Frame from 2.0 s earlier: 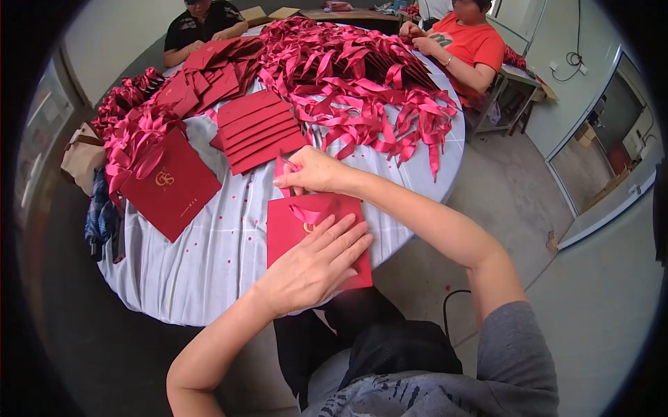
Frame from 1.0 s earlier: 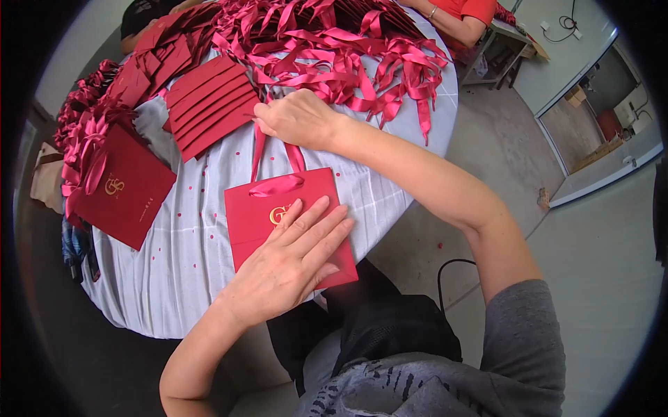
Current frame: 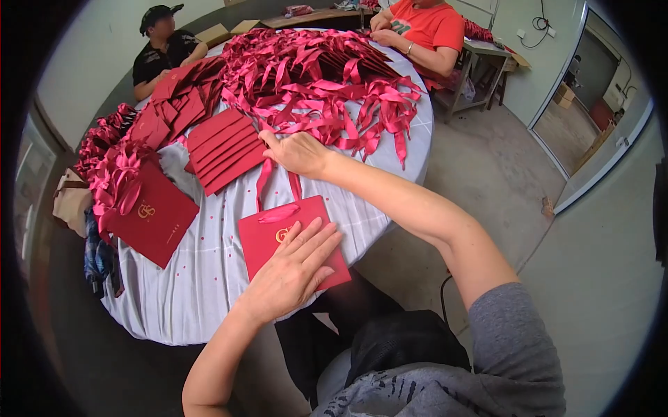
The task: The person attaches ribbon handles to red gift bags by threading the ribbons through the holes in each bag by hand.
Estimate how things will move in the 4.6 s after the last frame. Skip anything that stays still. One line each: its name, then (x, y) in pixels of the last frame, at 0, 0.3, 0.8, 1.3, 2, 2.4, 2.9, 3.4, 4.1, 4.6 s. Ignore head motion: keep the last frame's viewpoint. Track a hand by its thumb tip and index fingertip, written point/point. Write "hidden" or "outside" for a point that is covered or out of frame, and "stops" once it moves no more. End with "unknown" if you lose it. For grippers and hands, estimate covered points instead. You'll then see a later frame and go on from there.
red gift bag with gold logo: (293, 246) (294, 248) (244, 221) (265, 206) (259, 221) (256, 223) (234, 206) (224, 200) (275, 208) (270, 214)
pink satin ribbon: (278, 206) (280, 207) (251, 193) (217, 176) (211, 196) (206, 197) (187, 190) (179, 187) hidden hidden
pink satin ribbon: hidden hidden hidden hidden hidden hidden (334, 167) (336, 217) (274, 192) (264, 200)
left hand: (331, 272)/(338, 234) (342, 287)/(341, 233) (229, 235)/(195, 166) (185, 246)/(166, 217) (224, 228)/(223, 216) (210, 236)/(207, 230) (191, 215)/(186, 211) (185, 215)/(181, 204) (216, 204)/(222, 193) (218, 206)/(226, 196)
right hand: (264, 154)/(266, 136) (284, 139)/(293, 121) (309, 195)/(303, 200) (288, 169)/(284, 145) (268, 211)/(267, 191) (264, 209)/(263, 195) (330, 165)/(333, 159) (334, 223)/(333, 213) (247, 196)/(252, 189) (242, 206)/(254, 201)

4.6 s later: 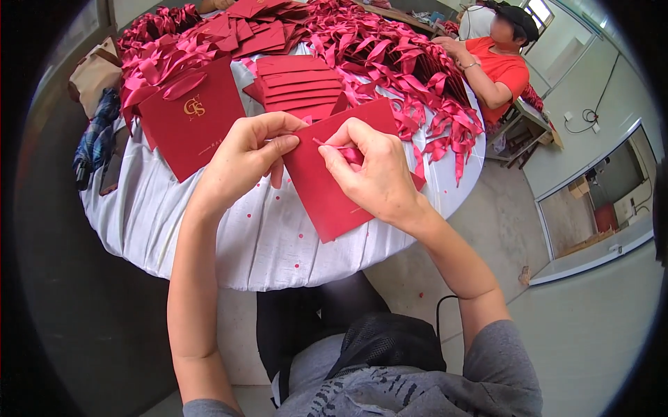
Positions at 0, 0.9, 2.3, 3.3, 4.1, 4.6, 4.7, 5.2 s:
red gift bag with gold logo: (348, 172) (366, 156) (372, 176) (367, 172) (380, 167) (374, 168) (371, 168) (360, 166)
pink satin ribbon: (353, 155) (380, 148) (388, 201) (363, 196) (376, 187) (417, 172) (425, 169) (359, 201)
left hand: (296, 139)/(304, 133) (340, 156)/(351, 137) (342, 168)/(345, 154) (332, 169)/(349, 157) (350, 148)/(376, 120) (371, 137)/(378, 128) (365, 135)/(372, 124) (360, 134)/(369, 122)
right hand: (326, 150)/(340, 151) (357, 144)/(359, 150) (340, 113)/(342, 122) (361, 71)/(373, 85) (446, 223)/(443, 218) (493, 186)/(488, 177) (511, 174)/(501, 166) (395, 155)/(378, 160)

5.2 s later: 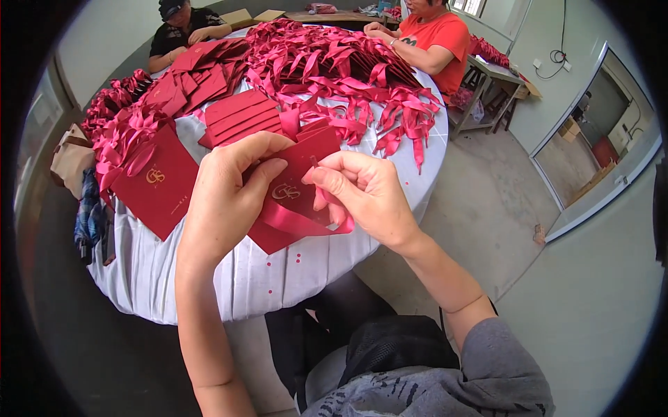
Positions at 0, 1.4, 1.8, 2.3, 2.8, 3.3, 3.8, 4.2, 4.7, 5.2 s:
red gift bag with gold logo: (289, 192) (319, 187) (315, 194) (321, 198) (328, 182) (321, 187) (322, 189) (314, 192) (317, 189) (321, 192)
pink satin ribbon: (297, 224) (323, 195) (345, 205) (327, 182) (310, 125) (315, 149) (314, 120) (323, 112) (322, 107) (321, 114)
left hand: (279, 164)/(286, 149) (304, 177)/(313, 144) (302, 178)/(303, 152) (306, 178)/(307, 167) (331, 193)/(314, 178) (313, 187)/(310, 183) (317, 186)/(315, 184) (321, 189)/(315, 186) (333, 196)/(318, 198) (339, 198)/(321, 205)
right hand: (319, 172)/(308, 180) (325, 174)/(332, 156) (319, 168)/(327, 162) (315, 156)/(321, 159) (304, 47)/(301, 64) (333, 138)/(317, 154) (313, 130)/(292, 138) (328, 71)/(307, 88) (329, 50)/(287, 62) (321, 76)/(289, 74)

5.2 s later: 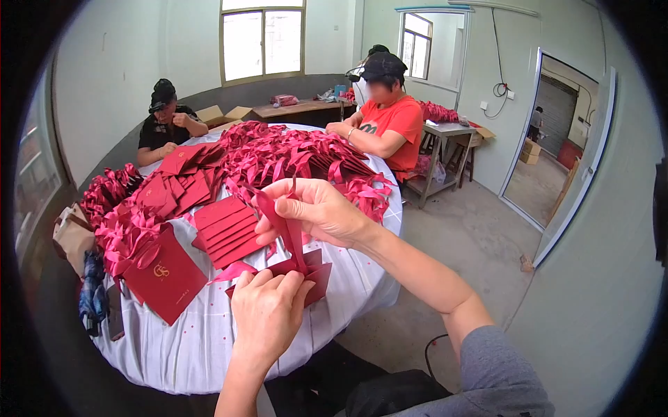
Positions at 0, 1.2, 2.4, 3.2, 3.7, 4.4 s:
red gift bag with gold logo: (294, 280) (269, 298) (278, 316) (289, 322) (289, 325) (300, 309)
pink satin ribbon: (285, 226) (261, 236) (263, 290) (267, 296) (267, 296) (272, 282)
left hand: (308, 284)/(296, 290) (293, 273)/(279, 281) (224, 253)/(238, 257) (223, 266)/(229, 269) (214, 261)/(224, 263) (269, 287)/(270, 276)
right hand: (280, 200)/(259, 198) (278, 235)/(260, 226) (275, 264)/(270, 265) (276, 278)/(275, 277) (275, 274)/(273, 270) (252, 278)/(268, 274)

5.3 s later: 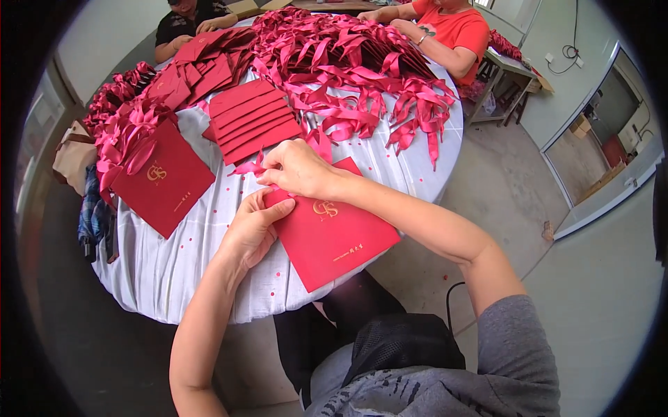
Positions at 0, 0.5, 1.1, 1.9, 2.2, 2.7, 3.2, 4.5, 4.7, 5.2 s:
red gift bag with gold logo: (332, 224) (301, 212) (149, 199) (153, 192) stops
pink satin ribbon: (273, 175) (280, 169) (134, 173) stops
red gift bag with gold logo: (241, 97) (241, 97) (241, 97) (241, 97) (240, 99) (252, 114) (264, 143) (277, 169) (266, 151) (253, 160)
left hand: (292, 199)/(294, 189) (262, 183)/(267, 158) (124, 191)/(120, 185) (218, 128)/(213, 113) (242, 111)/(224, 98) (249, 137)/(240, 127) (227, 167)/(206, 137) (246, 171)/(245, 158) (216, 160)/(211, 154) (210, 159)/(206, 157)
right hand: (263, 178)/(268, 173) (323, 100)/(307, 141) (179, 140)/(177, 121) (280, 129)/(274, 113) (278, 128)/(270, 120) (283, 103)/(289, 103) (307, 148)/(314, 140) (297, 152)/(300, 134) (358, 95)/(350, 81) (348, 125)/(352, 120)

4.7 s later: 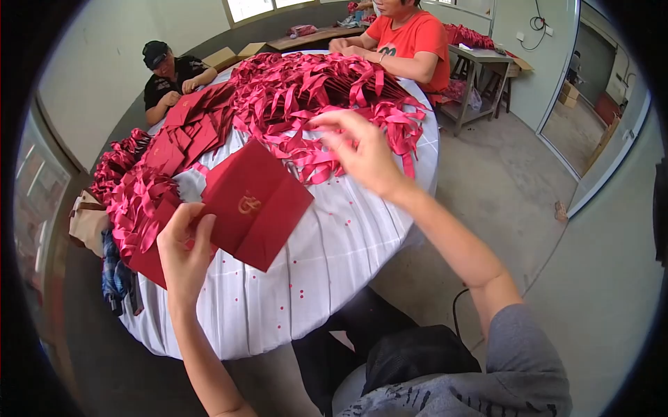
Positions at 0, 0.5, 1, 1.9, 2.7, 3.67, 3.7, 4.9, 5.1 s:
red gift bag with gold logo: (254, 206) (244, 215) (241, 217) (261, 221) (278, 230) (267, 256) (268, 256) (288, 239) (278, 239)
pink satin ribbon: hidden (317, 164) (339, 206) (311, 201) (295, 223) (326, 267) (325, 270) (306, 269) (295, 273)
left hand: (214, 220)/(209, 215) (210, 219)/(206, 217) (205, 221)/(201, 216) (220, 223)/(223, 211) (250, 229)/(249, 215) (250, 243)/(245, 223) (251, 244)/(244, 225) (262, 246)/(258, 226) (254, 245)/(250, 228)
right hand: (324, 140)/(315, 128) (330, 164)/(333, 157) (377, 207)/(376, 192) (297, 191)/(294, 188) (266, 219)/(273, 214) (270, 229)/(267, 206) (270, 232)/(270, 212) (198, 178)/(207, 173) (251, 202)/(261, 195)

